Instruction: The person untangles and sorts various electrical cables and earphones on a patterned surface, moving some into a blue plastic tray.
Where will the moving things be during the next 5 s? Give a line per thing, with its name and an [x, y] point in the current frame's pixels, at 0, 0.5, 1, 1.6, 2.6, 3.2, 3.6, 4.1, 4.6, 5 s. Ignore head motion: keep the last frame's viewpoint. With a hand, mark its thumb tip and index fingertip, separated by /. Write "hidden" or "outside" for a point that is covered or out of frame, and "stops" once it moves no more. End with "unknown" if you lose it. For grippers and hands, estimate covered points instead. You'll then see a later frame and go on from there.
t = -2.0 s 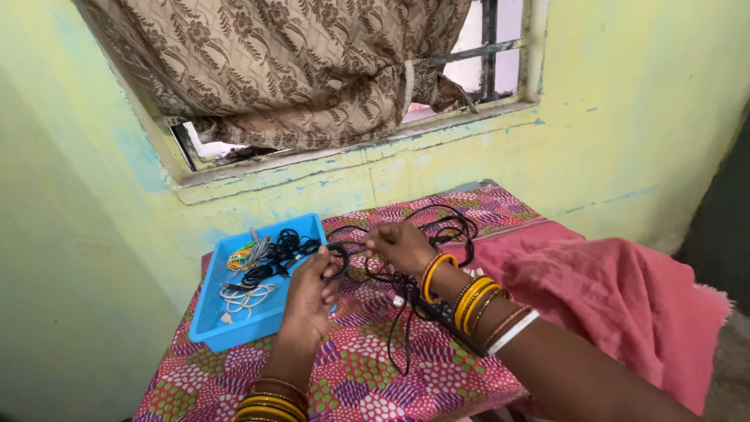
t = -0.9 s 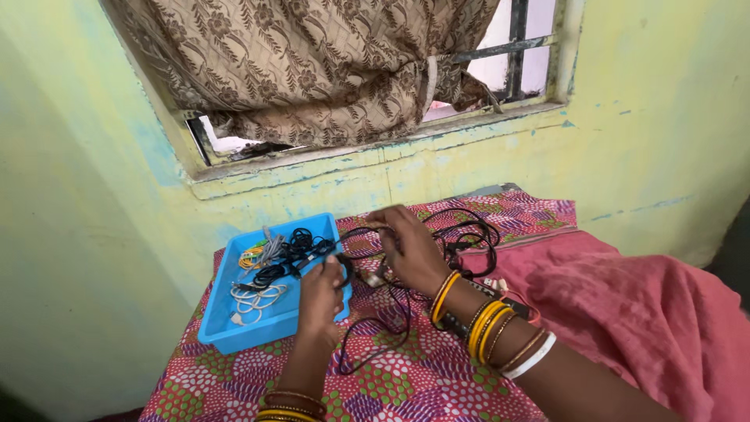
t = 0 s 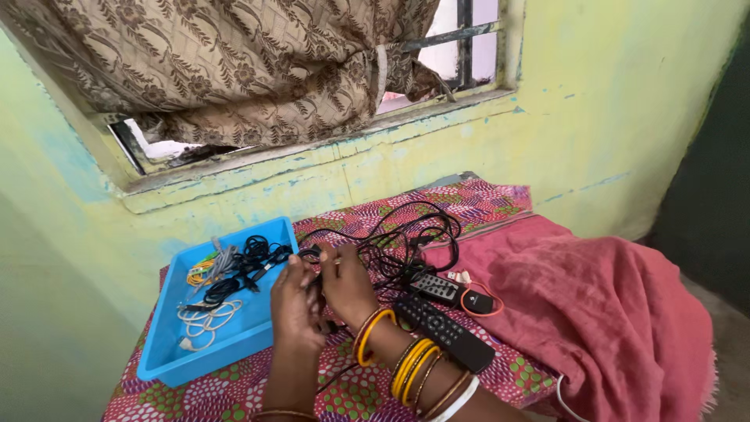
black USB cable: [314, 279] [334, 285] [339, 296] [307, 278] [327, 272] [305, 282] [320, 283] [329, 282] [353, 293] [352, 300]
left hand: [294, 256]/[308, 271] [314, 280]/[323, 282] [343, 297]/[343, 291] [290, 269]/[299, 282] [322, 266]/[334, 273] [312, 277]/[319, 280] [316, 275]/[324, 277] [326, 276]/[332, 274] [352, 290]/[346, 298] [342, 293]/[345, 303]
right hand: [324, 254]/[329, 254] [340, 270]/[339, 278] [334, 291]/[332, 285] [341, 256]/[340, 270] [333, 278]/[338, 273] [324, 285]/[320, 282] [339, 276]/[331, 282] [360, 276]/[358, 278] [376, 263]/[374, 265] [368, 242]/[367, 248]

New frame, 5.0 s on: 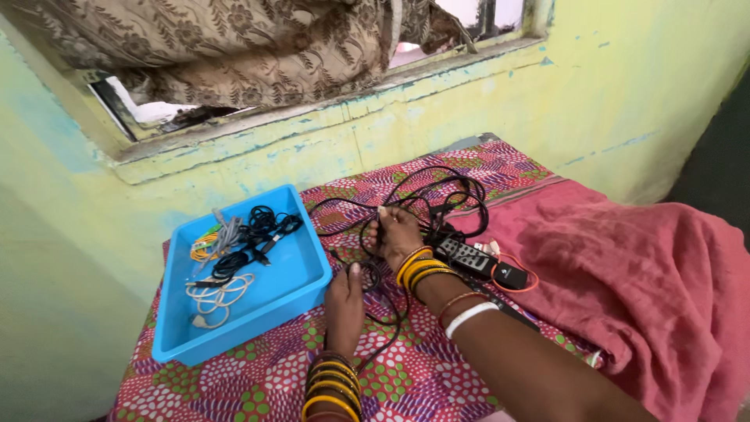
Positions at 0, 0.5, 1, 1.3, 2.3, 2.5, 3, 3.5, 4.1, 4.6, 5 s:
black USB cable: [366, 272] [355, 264] [348, 263] [352, 265] [349, 263] [349, 263] [349, 255] [369, 257] [373, 236] [384, 244] [367, 243]
left hand: [355, 265]/[358, 276] [348, 257]/[351, 273] [344, 260]/[349, 273] [345, 258]/[349, 273] [352, 266]/[354, 258] [358, 255]/[358, 255] [356, 247]/[354, 251] [358, 234]/[362, 242] [363, 208]/[370, 218] [361, 243]/[362, 232] [346, 225]/[346, 218]
right hand: [380, 208]/[380, 215] [363, 269]/[370, 265] [356, 261]/[361, 259] [367, 265]/[362, 257] [358, 267]/[363, 247] [362, 258]/[366, 244] [365, 261]/[372, 263] [375, 230]/[376, 236] [368, 187]/[364, 198] [369, 214]/[366, 222] [352, 213]/[361, 216]

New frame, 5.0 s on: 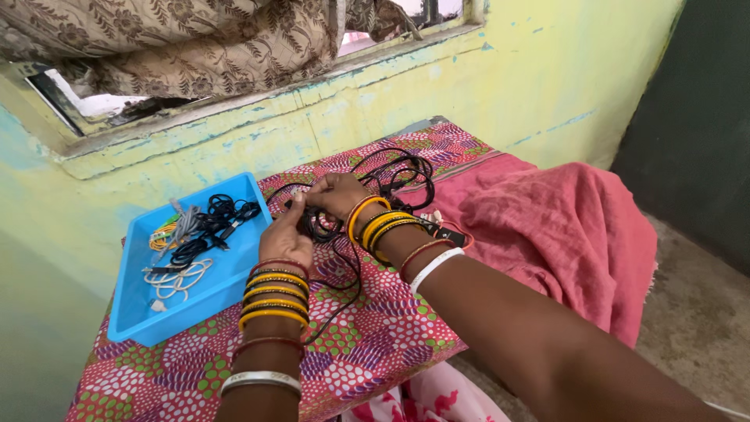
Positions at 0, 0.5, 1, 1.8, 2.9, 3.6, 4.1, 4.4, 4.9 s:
black USB cable: [320, 224] [300, 227] [291, 216] [302, 228] [304, 228] [301, 221] [294, 220] [288, 220] [245, 198]
left hand: [299, 208]/[300, 202] [272, 203]/[284, 200] [260, 192]/[269, 193] [272, 207]/[283, 213] [273, 215]/[280, 217] [299, 221]/[308, 226] [295, 223]/[303, 232] [291, 217]/[301, 217] [249, 216]/[236, 209]
right hand: [303, 195]/[312, 199] [286, 203]/[303, 219] [291, 195]/[297, 208] [307, 198]/[303, 226] [308, 205]/[321, 222] [296, 197]/[310, 213] [303, 214]/[304, 209] [298, 203]/[301, 205] [264, 194]/[275, 195]

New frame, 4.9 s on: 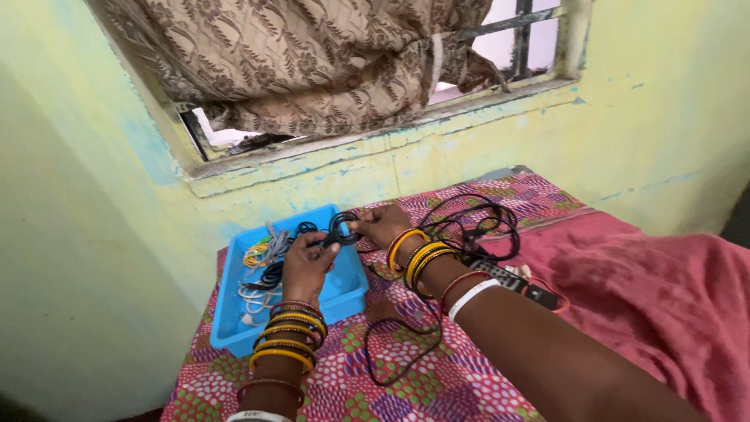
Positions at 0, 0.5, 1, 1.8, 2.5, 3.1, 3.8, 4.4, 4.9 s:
black USB cable: [341, 231] [328, 235] [320, 260] [322, 254] [319, 248] [322, 257] stops
thin black cable: hidden hidden hidden hidden hidden [405, 278] [423, 266] [410, 260] [404, 241]
left hand: [340, 247]/[328, 238] [333, 261]/[322, 238] [326, 282]/[324, 280] [335, 288]/[330, 265] [324, 278]/[320, 268] [362, 264]/[350, 250] [409, 302]/[405, 296] [402, 276]/[394, 275] [392, 241]/[392, 258]
right hand: [353, 227]/[363, 229] [343, 236]/[355, 237] [335, 260]/[337, 255] [345, 278]/[342, 272] [330, 264]/[331, 254] [390, 249]/[394, 240] [451, 274]/[447, 272] [432, 268]/[430, 264] [423, 198]/[417, 205]

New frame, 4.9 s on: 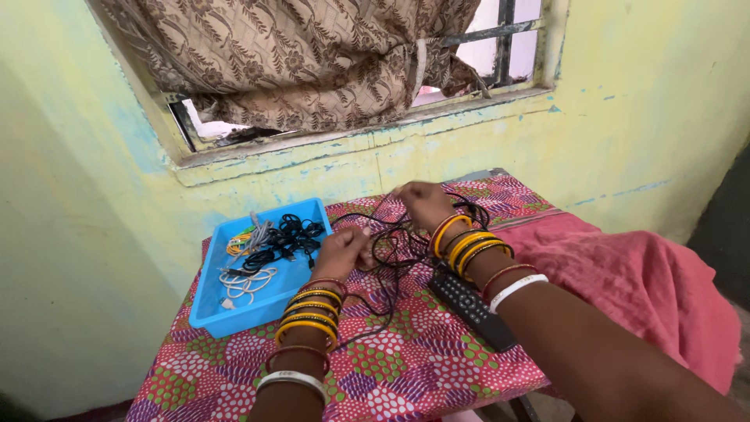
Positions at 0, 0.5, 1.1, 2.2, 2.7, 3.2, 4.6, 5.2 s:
thin black cable: [380, 232] [371, 247] [376, 248] [373, 247] [362, 245] [341, 259] [344, 260] [379, 257]
left hand: [368, 232]/[369, 249] [353, 238]/[360, 254] [356, 230]/[374, 241] [360, 239]/[369, 255] [356, 223]/[357, 213] [320, 251]/[323, 227] [340, 258]/[334, 239] [369, 243]/[384, 255]
right hand: [398, 192]/[393, 199] [385, 225]/[381, 196] [383, 237]/[380, 230] [377, 231]/[370, 230] [362, 241]/[364, 249] [358, 261]/[359, 262] [354, 272]/[358, 274] [377, 239]/[377, 242]

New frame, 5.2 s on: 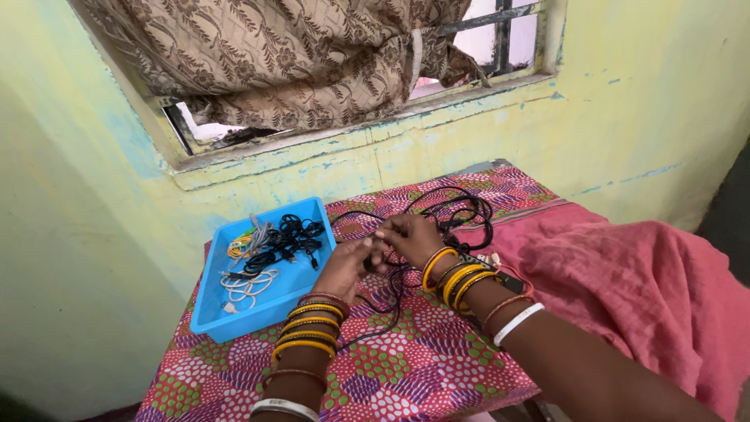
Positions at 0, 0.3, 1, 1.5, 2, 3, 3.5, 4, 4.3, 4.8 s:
thin black cable: [381, 253] [363, 244] [334, 235] [336, 198] [327, 186] [350, 215] [339, 211] [333, 217] [329, 224] [328, 227]
left hand: [370, 240]/[385, 251] [354, 227]/[362, 227] [315, 204]/[318, 206] [332, 187]/[350, 190] [314, 166]/[323, 178] [341, 207]/[350, 213] [325, 214]/[332, 212] [326, 213]/[332, 213] [314, 220]/[320, 222] [320, 224]/[322, 222]
right hand: [378, 235]/[378, 238] [370, 240]/[366, 239] [352, 255]/[357, 263] [340, 169]/[345, 167] [340, 176]/[339, 187] [350, 202]/[349, 198] [347, 206]/[343, 197] [333, 209]/[335, 210] [325, 216]/[318, 208] [326, 205]/[330, 211]

